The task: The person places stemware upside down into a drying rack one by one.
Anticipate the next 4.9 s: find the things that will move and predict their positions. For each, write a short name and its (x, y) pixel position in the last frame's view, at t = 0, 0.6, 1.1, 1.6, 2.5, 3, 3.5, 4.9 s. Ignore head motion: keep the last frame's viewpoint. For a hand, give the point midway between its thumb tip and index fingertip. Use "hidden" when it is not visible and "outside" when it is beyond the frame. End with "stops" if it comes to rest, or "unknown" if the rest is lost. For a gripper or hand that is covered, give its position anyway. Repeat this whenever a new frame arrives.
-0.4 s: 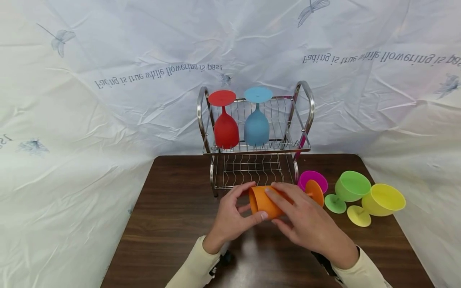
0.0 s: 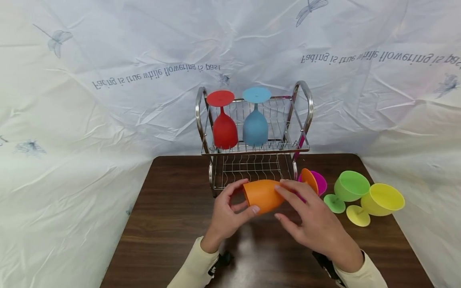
orange plastic goblet: (272, 194) (269, 184) (272, 186) (275, 189) (275, 185) (284, 173) (289, 160) (293, 114)
left hand: (255, 194) (249, 188) (251, 188) (253, 191) (249, 188) (239, 185) (227, 180) (213, 175)
right hand: (278, 204) (282, 200) (278, 194) (280, 192) (279, 187) (288, 177) (295, 162) (297, 114)

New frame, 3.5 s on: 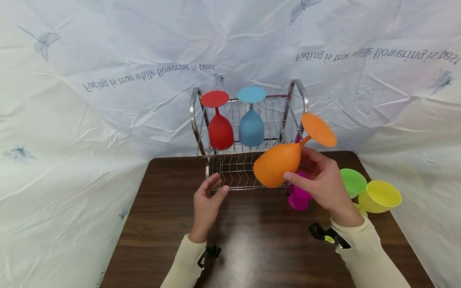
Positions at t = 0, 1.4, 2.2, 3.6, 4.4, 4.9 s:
orange plastic goblet: (285, 160) (288, 114) (283, 115) (277, 118) stops
left hand: (223, 181) (209, 177) stops
right hand: (291, 162) (292, 113) (286, 114) (283, 118) (294, 121) (319, 147)

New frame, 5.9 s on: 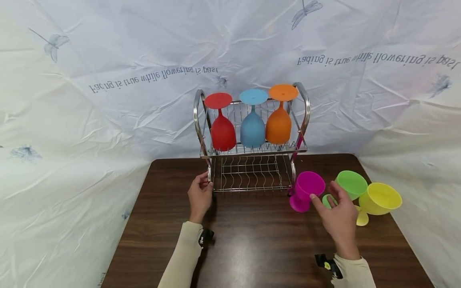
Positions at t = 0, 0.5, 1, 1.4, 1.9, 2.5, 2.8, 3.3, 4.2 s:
magenta plastic goblet: (307, 191) (307, 191) (306, 190) (307, 191) (306, 191) (306, 190) (302, 192) (294, 199) (276, 209)
left hand: (211, 178) (211, 179) (211, 179) (211, 179) (210, 180) (211, 183) (213, 185) (227, 192) (263, 205)
right hand: (326, 189) (320, 189) (317, 188) (318, 189) (317, 188) (315, 188) (309, 190) (295, 201) (270, 213)

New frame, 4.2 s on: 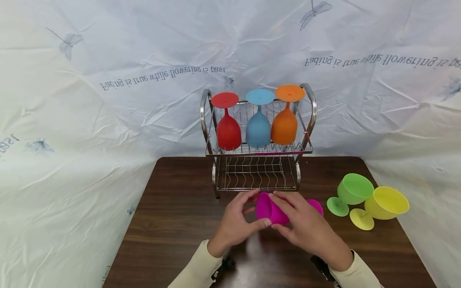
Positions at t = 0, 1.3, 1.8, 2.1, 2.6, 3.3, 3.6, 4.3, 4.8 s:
magenta plastic goblet: (279, 209) (277, 205) (274, 198) (274, 197) (278, 200) (280, 201) (279, 200) (274, 197) (263, 193)
left hand: (267, 205) (260, 203) (253, 199) (254, 199) (256, 201) (258, 202) (256, 202) (230, 187) (217, 179)
right hand: (273, 213) (270, 211) (287, 208) (288, 207) (288, 205) (286, 203) (285, 202) (281, 200) (267, 195)

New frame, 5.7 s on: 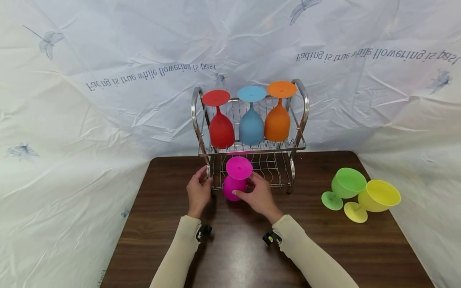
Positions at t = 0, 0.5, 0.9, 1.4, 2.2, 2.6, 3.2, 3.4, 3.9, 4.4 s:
magenta plastic goblet: (236, 182) (231, 179) (228, 177) (226, 170) stops
right hand: (237, 184) (231, 181) (228, 176) (226, 170) (225, 172) (225, 172) (234, 172) (238, 173) (252, 179) (293, 187)

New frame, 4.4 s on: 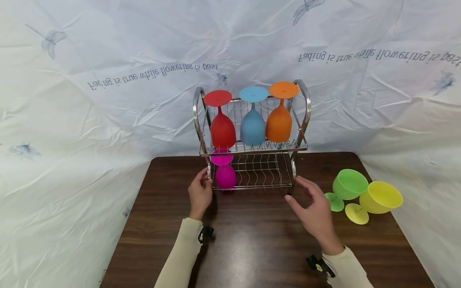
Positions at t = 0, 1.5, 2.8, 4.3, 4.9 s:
yellow plastic goblet: (377, 201) (377, 201) (380, 201) (319, 195) (282, 198)
left hand: (210, 174) (210, 175) (209, 176) (227, 189) (249, 197)
right hand: (294, 188) (391, 210) (388, 205) (326, 199) (280, 203)

